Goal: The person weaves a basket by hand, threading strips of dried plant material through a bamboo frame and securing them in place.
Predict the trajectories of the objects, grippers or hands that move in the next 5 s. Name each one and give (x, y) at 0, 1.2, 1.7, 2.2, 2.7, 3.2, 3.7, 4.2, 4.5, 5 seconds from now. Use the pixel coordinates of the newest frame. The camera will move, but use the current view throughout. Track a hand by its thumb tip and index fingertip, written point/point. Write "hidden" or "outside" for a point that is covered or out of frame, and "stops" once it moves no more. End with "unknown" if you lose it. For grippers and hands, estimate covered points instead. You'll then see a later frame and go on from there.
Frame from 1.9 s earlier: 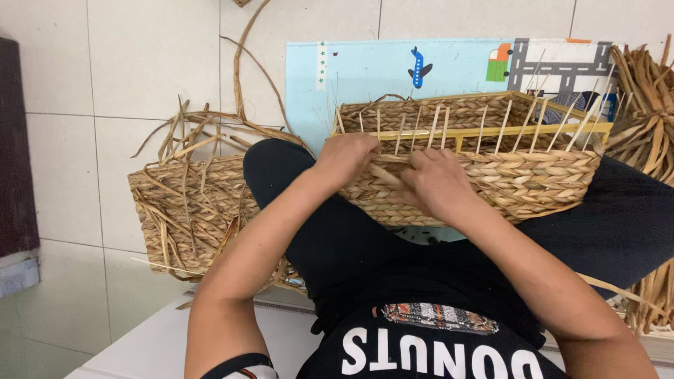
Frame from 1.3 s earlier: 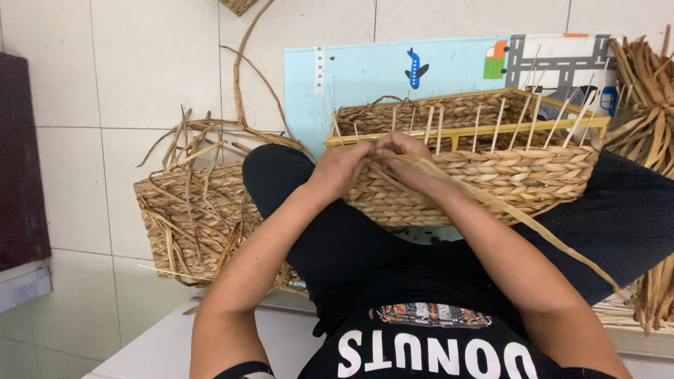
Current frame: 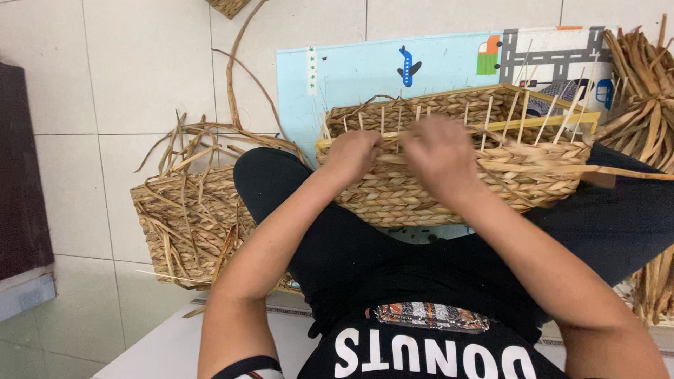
unfinished woven basket with yellow frame: (455, 160) (456, 158) (454, 157) (455, 159) (451, 158) (449, 157) (451, 159) (451, 157) (438, 157) (446, 160)
long thin dried plant strip: (542, 168) (585, 182) (551, 165) (511, 143) (530, 195) (530, 139) (522, 122) (502, 120) (498, 155) (506, 191)
left hand: (382, 148)/(378, 152) (382, 150)/(373, 142) (384, 161)/(390, 154) (391, 154)/(387, 148) (396, 154)/(389, 155) (390, 148)/(399, 142) (408, 147)/(405, 148) (399, 153)/(397, 149) (407, 143)/(406, 149) (420, 137)/(419, 145)
right hand: (408, 146)/(407, 142) (419, 158)/(420, 156) (425, 164)/(425, 159) (404, 143)/(399, 134) (426, 150)/(428, 135) (435, 161)/(444, 153) (423, 147)/(427, 143) (424, 139)/(422, 148) (436, 154)/(437, 143) (446, 151)/(466, 157)

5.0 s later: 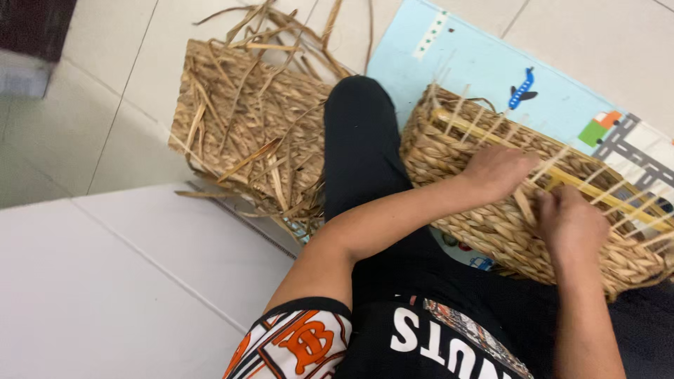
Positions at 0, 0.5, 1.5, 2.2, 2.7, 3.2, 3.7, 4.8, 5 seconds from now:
unfinished woven basket with yellow frame: (537, 200) (531, 184) (523, 174) (562, 195) (564, 194) (558, 198) (553, 197) (559, 201) (551, 198)
long thin dried plant strip: (600, 258) hidden hidden (639, 248) (639, 248) (639, 248) hidden hidden hidden
wide flat dried plant strip: hidden hidden hidden (590, 176) (663, 238) (639, 238) (642, 236) (651, 242) (635, 255)
left hand: (524, 167)/(515, 174) (288, 147)/(280, 157) (310, 172)/(308, 170) (474, 113)/(469, 113) (524, 182)/(513, 181) (497, 186)/(498, 184) (509, 178)/(517, 175) (515, 178)/(513, 180) (517, 178)/(502, 180)
right hand: (538, 192)/(551, 208) (608, 198)/(635, 190) (537, 197)/(549, 193) outside (535, 193)/(537, 187) (510, 184)/(512, 177) (522, 215)/(534, 212) (559, 196)/(562, 197) (554, 199)/(559, 200)

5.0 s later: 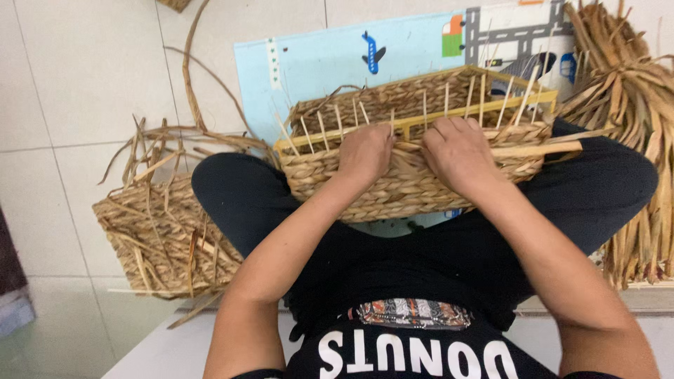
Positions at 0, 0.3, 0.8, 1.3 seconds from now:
unfinished woven basket with yellow frame: (415, 147) (420, 146) (394, 157) (407, 160)
wide flat dried plant strip: (511, 152) (485, 127) (451, 143) (493, 149)
left hand: (392, 139)/(383, 148) (390, 141)/(397, 121) (366, 142)/(364, 133) (386, 155)/(385, 144)
right hand: (423, 143)/(429, 142) (504, 126)/(512, 117) (509, 132)/(532, 114) (412, 144)/(419, 142)

